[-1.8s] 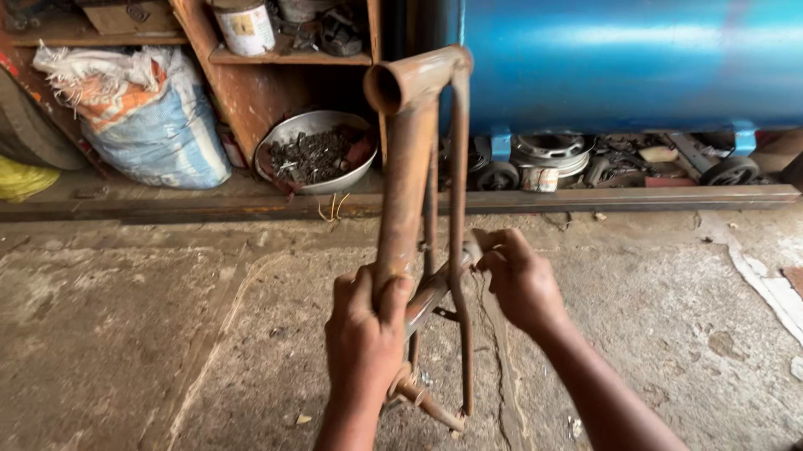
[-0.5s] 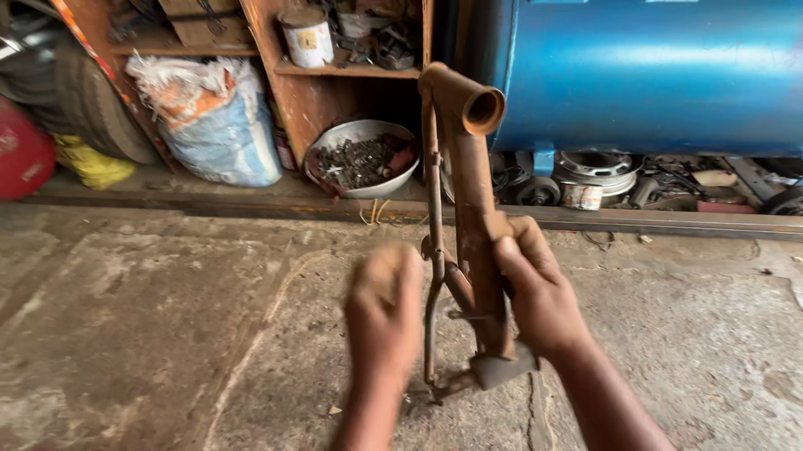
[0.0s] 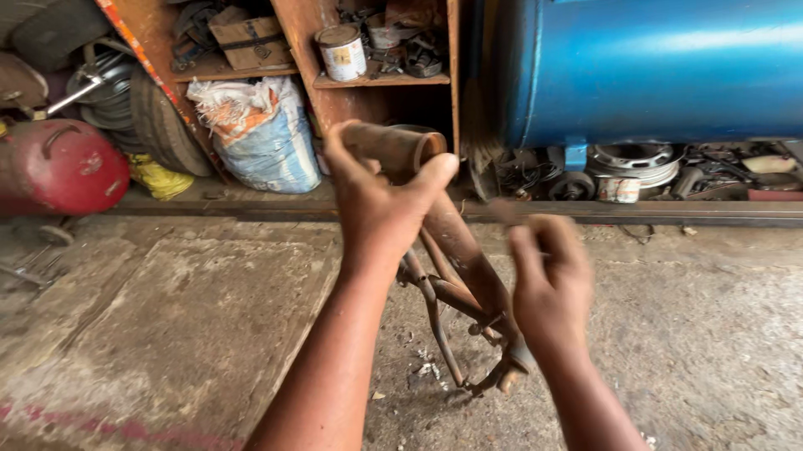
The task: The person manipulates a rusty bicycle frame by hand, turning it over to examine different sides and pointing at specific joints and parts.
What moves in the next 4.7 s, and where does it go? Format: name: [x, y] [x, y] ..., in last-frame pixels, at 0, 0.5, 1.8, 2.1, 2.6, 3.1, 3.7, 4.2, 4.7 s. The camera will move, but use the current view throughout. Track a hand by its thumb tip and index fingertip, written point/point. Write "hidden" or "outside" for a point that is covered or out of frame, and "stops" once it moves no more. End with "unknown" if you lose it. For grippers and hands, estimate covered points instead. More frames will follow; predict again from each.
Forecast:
rusty bicycle frame: [457, 244] [416, 267] [419, 276] [420, 277] [422, 272] [424, 261] [421, 261] [398, 255] [360, 246]
small flat scraper blade: [506, 213] [415, 335] [404, 319] [396, 310] [399, 312] [439, 326] hidden hidden hidden
left hand: [447, 163]/[338, 127] [360, 177]/[270, 159] [359, 185]/[253, 168] [359, 188]/[265, 171] [376, 192]/[263, 172] [363, 209]/[327, 178] [366, 202]/[327, 184] [335, 196]/[297, 186] [277, 186]/[220, 178]
right hand: [518, 233]/[516, 242] [410, 347]/[402, 344] [403, 320]/[394, 321] [402, 326]/[390, 327] [403, 321]/[394, 324] [442, 340]/[440, 338] [404, 320]/[399, 309] [422, 324]/[412, 304] [419, 322]/[413, 342]

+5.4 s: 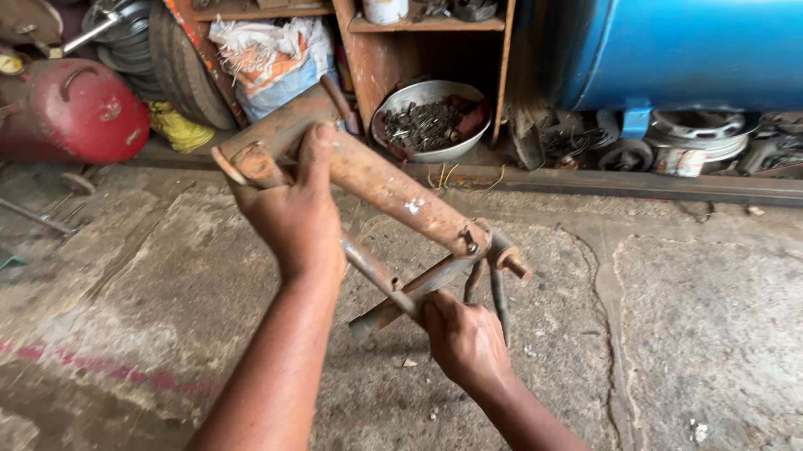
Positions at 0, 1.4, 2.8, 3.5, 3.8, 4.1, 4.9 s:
rusty bicycle frame: [409, 200] [405, 195] [409, 184] [400, 195] [404, 202] [412, 192] [470, 176]
small flat scraper blade: hidden [485, 258] hidden [479, 252] [455, 270] [445, 294] [473, 265]
left hand: [320, 127]/[252, 120] [320, 122]/[248, 126] [320, 123]/[235, 126] [311, 126]/[237, 121] [296, 125]/[254, 120] [312, 116]/[305, 113] [423, 99]/[381, 90]
right hand: [437, 296]/[434, 309] [486, 265]/[479, 258] [456, 281]/[456, 289] [477, 261]/[480, 253] [455, 286]/[454, 282] [441, 306]/[443, 296] [486, 292]/[477, 265]

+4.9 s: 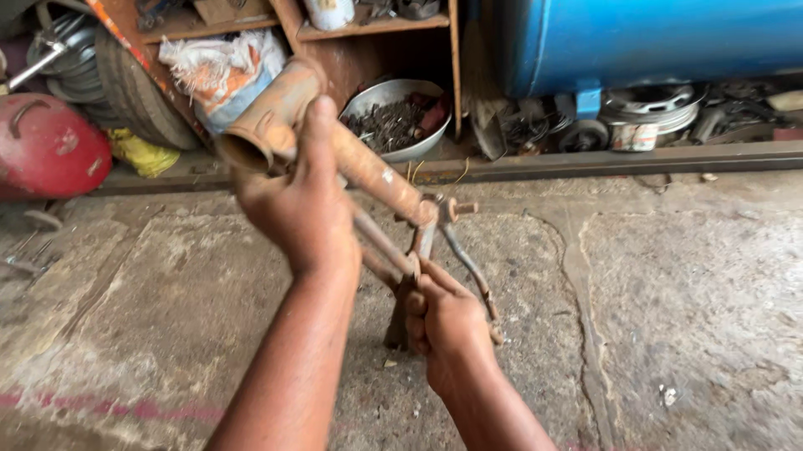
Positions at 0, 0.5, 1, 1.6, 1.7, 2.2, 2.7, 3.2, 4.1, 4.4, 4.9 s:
rusty bicycle frame: [381, 183] [386, 190] [394, 183] [328, 201] [332, 205] [353, 225] [352, 215] [341, 227] [377, 277] [381, 281] [327, 277]
small flat scraper blade: [415, 266] hidden hidden hidden hidden hidden hidden hidden [458, 91] [488, 153] [541, 183]
left hand: [319, 117]/[282, 111] [322, 118]/[283, 112] [363, 106]/[316, 89] [305, 145]/[232, 120] [309, 151]/[231, 118] [323, 158]/[282, 152] [330, 164]/[314, 188] [315, 168]/[308, 189] [384, 275]/[366, 266] [400, 301]/[358, 302] [374, 326]/[322, 312]
right hand: [428, 290]/[421, 265] [427, 291]/[422, 272] [445, 289]/[450, 276] [380, 261]/[395, 230] [363, 258]/[369, 224] [380, 275]/[409, 254] [368, 249]/[400, 210] [371, 256]/[398, 224] [458, 124]/[450, 146] [498, 194]/[504, 215] [560, 218]/[554, 219]

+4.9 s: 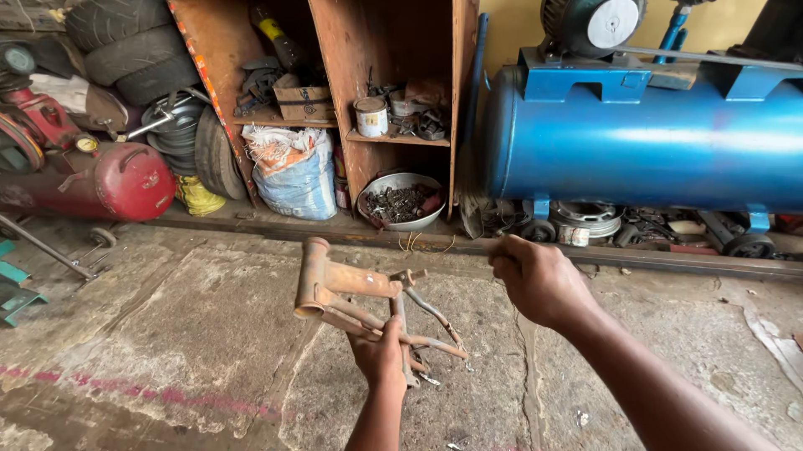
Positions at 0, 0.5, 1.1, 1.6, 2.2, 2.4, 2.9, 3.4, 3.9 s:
rusty bicycle frame: [370, 288] [334, 180] outside outside outside outside [375, 32] [363, 39] [222, 150]
small flat scraper blade: [492, 244] [509, 212] [507, 163] [486, 182] [477, 171] [493, 169] [483, 183] [518, 157] [385, 158]
left hand: [396, 320]/[361, 312] [349, 246]/[338, 244] [227, 201]/[276, 192] [307, 210]/[341, 227] [366, 253]/[319, 175] [361, 208]/[358, 189] [320, 196]/[357, 228] [333, 223]/[360, 183] [58, 173]/[212, 157]
right hand: [497, 259]/[498, 262] [509, 225]/[514, 219] [495, 184]/[487, 201] [474, 208]/[458, 218] [473, 200]/[453, 214] [491, 193]/[471, 212] [488, 199]/[461, 201] [512, 178]/[479, 194] [402, 177]/[409, 163]

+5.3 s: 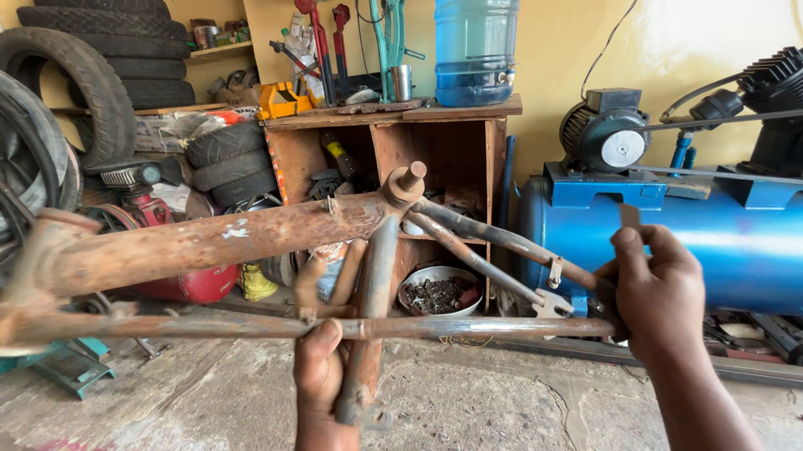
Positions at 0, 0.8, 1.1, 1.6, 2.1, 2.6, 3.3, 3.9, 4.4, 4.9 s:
rusty bicycle frame: [314, 223] [332, 240] [331, 239] [325, 237] [319, 231] [334, 208] [341, 206] [361, 207] [374, 199] [342, 217]
small flat scraper blade: [630, 218] [508, 297] [499, 267] hidden hidden hidden hidden hidden hidden hidden
left hand: [339, 320]/[329, 272] [412, 306]/[423, 311] [413, 305]/[425, 311] [413, 303]/[427, 306] [402, 299]/[412, 302] [396, 304]/[405, 312] [401, 301]/[410, 313] [412, 305]/[424, 319] [425, 300]/[429, 311] [414, 298]/[422, 302]
right hand: [622, 229]/[611, 241] [524, 297]/[519, 279] [507, 283]/[506, 264] [482, 280]/[474, 259] [516, 281]/[513, 272] [448, 300]/[432, 297] [457, 308]/[438, 298] [460, 312]/[455, 312] [493, 297]/[482, 290] [551, 284]/[557, 268]

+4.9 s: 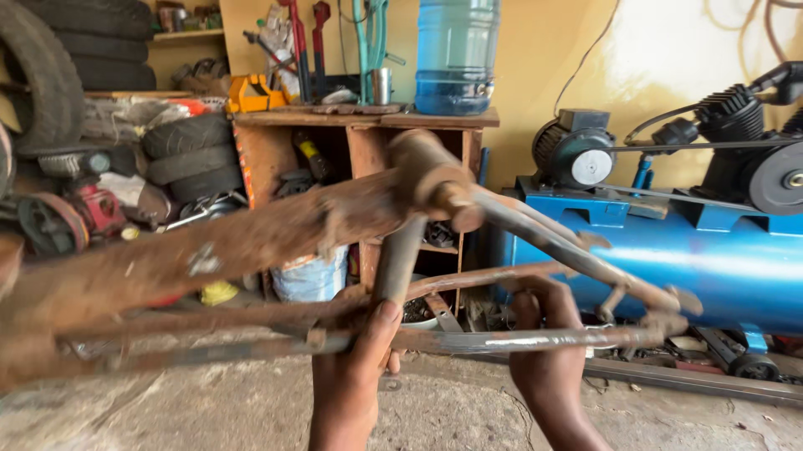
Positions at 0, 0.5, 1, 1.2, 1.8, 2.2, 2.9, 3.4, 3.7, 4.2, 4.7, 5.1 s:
rusty bicycle frame: [314, 220] [290, 236] [238, 248] [235, 261] [280, 257] [272, 257] [288, 259] [299, 250] [302, 247] [327, 250] [334, 253] [342, 255]
small flat scraper blade: hidden hidden [606, 275] [588, 273] [536, 267] [590, 255] [568, 262] [572, 257] [532, 269] [385, 346] [436, 272] [421, 237]
left hand: [386, 306]/[393, 309] [382, 302]/[394, 311] [344, 293]/[365, 311] [328, 294]/[358, 310] [364, 299]/[369, 328] [356, 301]/[366, 323] [364, 304]/[371, 324] [377, 301]/[376, 306] [380, 300]/[373, 300] [403, 316]/[394, 321] [413, 320]/[405, 321] [425, 331]/[414, 322]
right hand: [519, 293]/[525, 278] [474, 290]/[462, 262] [608, 286]/[601, 285] [590, 287]/[583, 288] [542, 276]/[529, 273] [595, 270]/[583, 268] [574, 274]/[568, 282] [583, 270]/[572, 267] [527, 273]/[518, 281] [402, 341]/[398, 338] [448, 283]/[442, 279] [426, 258]/[435, 238]

